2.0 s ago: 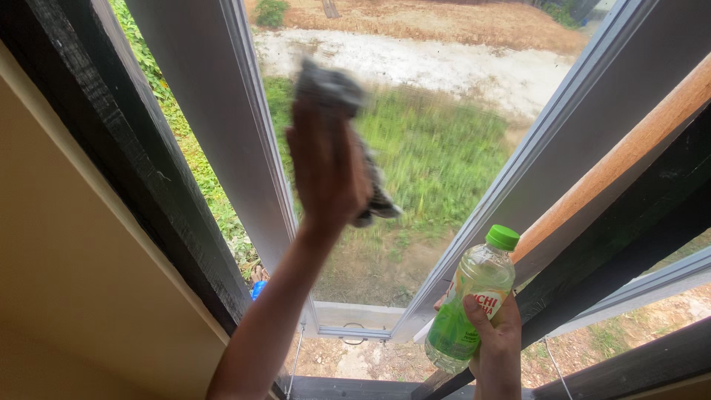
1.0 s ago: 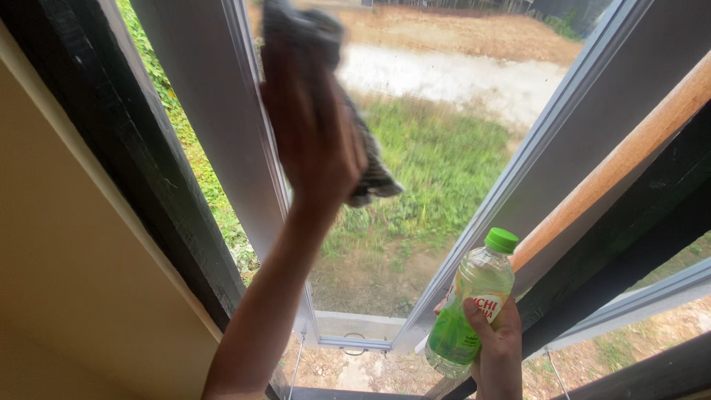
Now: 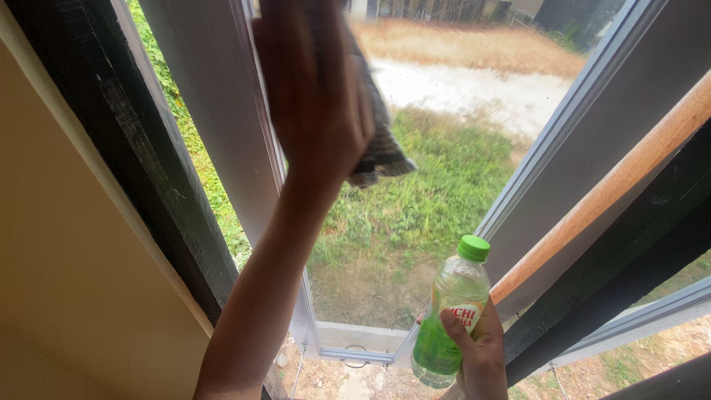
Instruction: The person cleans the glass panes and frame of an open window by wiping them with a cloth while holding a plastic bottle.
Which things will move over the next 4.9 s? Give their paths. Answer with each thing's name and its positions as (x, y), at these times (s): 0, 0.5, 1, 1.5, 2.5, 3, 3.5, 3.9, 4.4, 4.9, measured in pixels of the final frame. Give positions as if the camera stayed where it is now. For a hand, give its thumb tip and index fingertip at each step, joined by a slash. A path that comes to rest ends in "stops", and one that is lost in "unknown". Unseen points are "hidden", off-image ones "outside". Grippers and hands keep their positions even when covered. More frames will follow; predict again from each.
grey checked cloth: (350, 78) (518, 87) (361, 53) (569, 55) (536, 15) (409, 11) (521, 8) (329, 80) (328, 131) (326, 129)
plastic bottle with green cap and label: (451, 313) (451, 314) (446, 313) (447, 315) (487, 242) (505, 196) (532, 205) (519, 191) (552, 189) (537, 180)
left hand: (363, 70)/(352, 4) (526, 77)/(577, 27) (348, 52)/outside (566, 33)/outside outside (397, 16)/outside outside (332, 85)/(302, 22) (337, 138)/(318, 91) (335, 138)/(316, 90)
right hand: (448, 312)/(453, 283) (448, 312)/(453, 284) (439, 311)/(442, 285) (438, 316)/(446, 283) (481, 245)/(489, 213) (494, 199)/(506, 161) (528, 208)/(534, 170) (528, 189)/(507, 149) (573, 178)/(533, 155) (555, 164)/(526, 147)

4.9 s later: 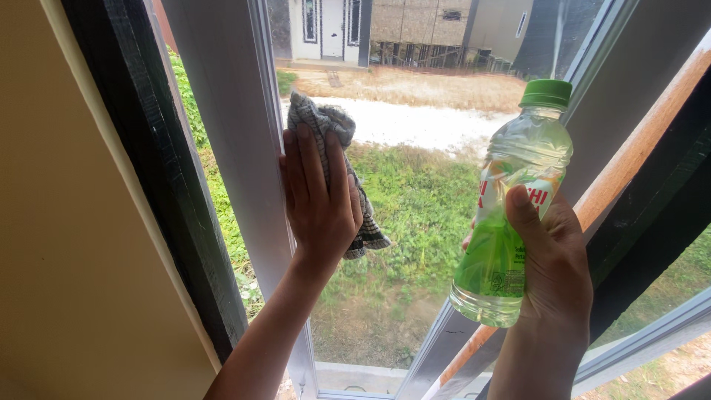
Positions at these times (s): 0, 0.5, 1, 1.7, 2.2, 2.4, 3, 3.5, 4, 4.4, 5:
grey checked cloth: (337, 167) (337, 168) (343, 124) (459, 77) (437, 97) (534, 85) (350, 75) (532, 77) (373, 76) (480, 90) (463, 89)
plastic bottle with green cap and label: (512, 206) (416, 218) (465, 268) (496, 273) (492, 295) (491, 300) (485, 307) (477, 305) (454, 303) (463, 296) (465, 265)
left hand: (344, 174)/(329, 135) (343, 176)/(329, 139) (348, 119)/(333, 75) (460, 65)/(498, 19) (425, 87)/(461, 37) (546, 75)/(596, 25) (341, 53)/outside (546, 59)/(597, 25) (366, 64)/(355, 10) (458, 82)/(508, 37) (466, 84)/(490, 38)
right hand: (522, 192)/(502, 180) (410, 208)/(396, 192) (472, 254)/(449, 229) (521, 256)/(489, 228) (510, 282)/(481, 254) (510, 287)/(481, 260) (502, 297)/(473, 266) (491, 293)/(464, 269) (463, 294)/(439, 267) (474, 286)/(450, 263) (476, 250)/(453, 228)

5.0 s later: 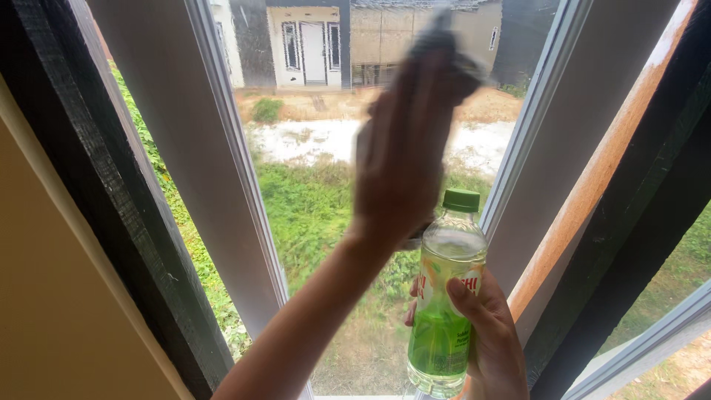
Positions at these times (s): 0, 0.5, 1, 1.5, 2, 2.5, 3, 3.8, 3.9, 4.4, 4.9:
grey checked cloth: (424, 122) (410, 92) (410, 126) (481, 152) (451, 234) (464, 197) (421, 281) (335, 300) (340, 320) (313, 200) (342, 305)
plastic bottle with green cap and label: (448, 296) (464, 295) (463, 313) (485, 335) (497, 369) (485, 364) (471, 363) (426, 372) (417, 377) stops
left hand: (427, 116)/(443, 74) (412, 81)/(435, 16) (406, 119)/(436, 71) (490, 161)/(515, 126) (463, 230)/(484, 205) (477, 198)/(499, 169) (425, 287)/(441, 265) (342, 297)/(319, 280) (350, 324)/(329, 307) (326, 198)/(305, 170) (353, 321)/(337, 292)
right hand: (456, 281)/(433, 256) (476, 282)/(451, 261) (474, 300)/(451, 279) (498, 322)/(477, 298) (510, 358)/(484, 326) (497, 351)/(476, 325) (481, 354)/(458, 330) (427, 362)/(413, 342) (415, 366)/(403, 346) stops

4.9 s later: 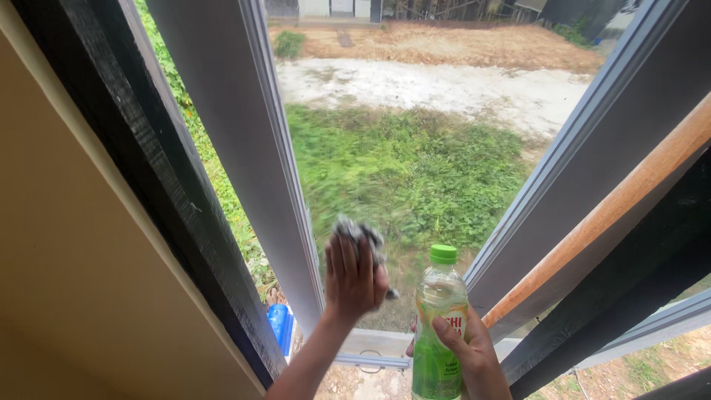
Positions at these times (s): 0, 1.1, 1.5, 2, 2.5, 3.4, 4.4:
grey checked cloth: (367, 253) (371, 270) (383, 254) (360, 217) (380, 256) (391, 254) (403, 269)
plastic bottle with green cap and label: (439, 329) (434, 332) (437, 335) (439, 331) (441, 330) (451, 332) (470, 341)
left hand: (377, 270)/(362, 240) (379, 269)/(363, 251) (393, 260)/(380, 237) (367, 218)/(347, 189) (388, 260)/(378, 238) (400, 261)/(392, 239) (409, 283)/(414, 264)
right hand: (439, 317)/(427, 301) (433, 321)/(421, 302) (436, 321)/(426, 305) (439, 320)/(427, 301) (441, 321)/(431, 298) (453, 319)/(442, 303) (475, 325)/(458, 309)

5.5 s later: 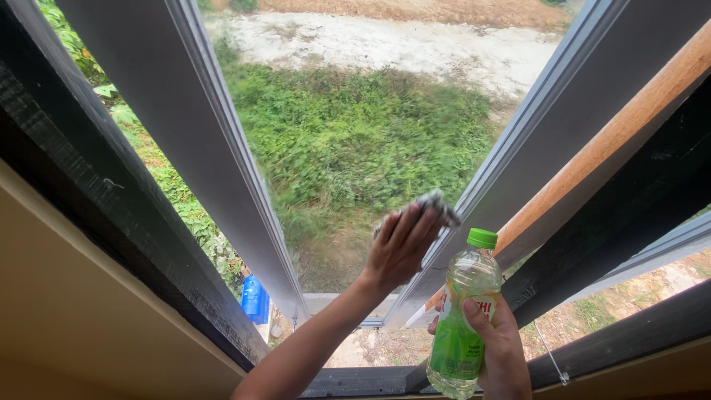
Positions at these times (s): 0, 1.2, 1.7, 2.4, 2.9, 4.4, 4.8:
grey checked cloth: (417, 224) (429, 182) (300, 167) (433, 167) (322, 131) (516, 87) (329, 59)
plastic bottle with green cap and label: (464, 316) (468, 322) (474, 319) (466, 318) (444, 311) (462, 318) (446, 317)
left hand: (426, 236)/(443, 215) (450, 183)/(447, 156) (313, 173)/(268, 142) (452, 162)/(453, 136) (324, 123)/(294, 81) (541, 102)/(576, 51) (350, 51)/outside
right hand: (473, 301)/(456, 284) (476, 308)/(456, 289) (480, 304)/(460, 286) (473, 305)/(456, 285) (446, 297)/(431, 277) (469, 304)/(451, 287) (450, 303)/(434, 286)

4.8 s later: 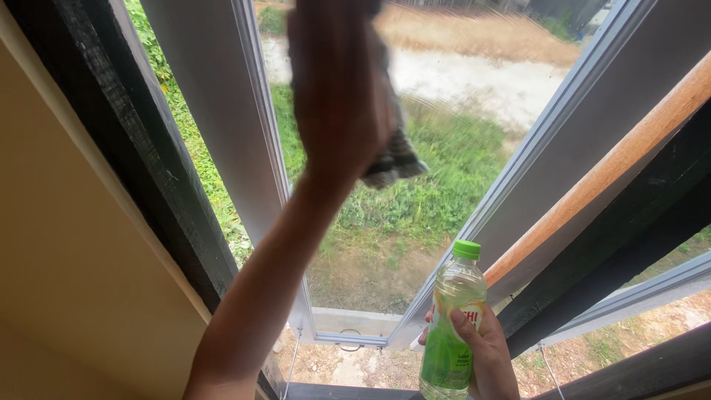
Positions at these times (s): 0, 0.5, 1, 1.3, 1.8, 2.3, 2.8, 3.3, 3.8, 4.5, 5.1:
grey checked cloth: (367, 83) (438, 97) (448, 101) (330, 125) (467, 201) (327, 214) (445, 232) (326, 243) (427, 241) (330, 227) (450, 221)
plastic bottle with green cap and label: (453, 323) (455, 328) (455, 323) (452, 320) (470, 331) (456, 322) (469, 322) (462, 318) (469, 320) (454, 311) (469, 313)
left hand: (384, 77)/(374, 26) (447, 76)/(452, 27) (474, 111)/(496, 61) (329, 125)/(304, 78) (483, 214)/(493, 189) (330, 219)/(311, 193) (460, 252)/(467, 231) (336, 245)/(319, 234) (441, 262)/(443, 243) (332, 232)/(315, 210) (466, 245)/(475, 221)
right hand: (458, 309)/(443, 294) (461, 314)/(446, 298) (461, 310)/(445, 292) (457, 305)/(442, 289) (480, 318)/(462, 301) (462, 308)/(447, 292) (478, 311)/(462, 294) (471, 305)/(455, 290) (478, 308)/(463, 294) (459, 297)/(444, 283) (479, 300)/(464, 288)

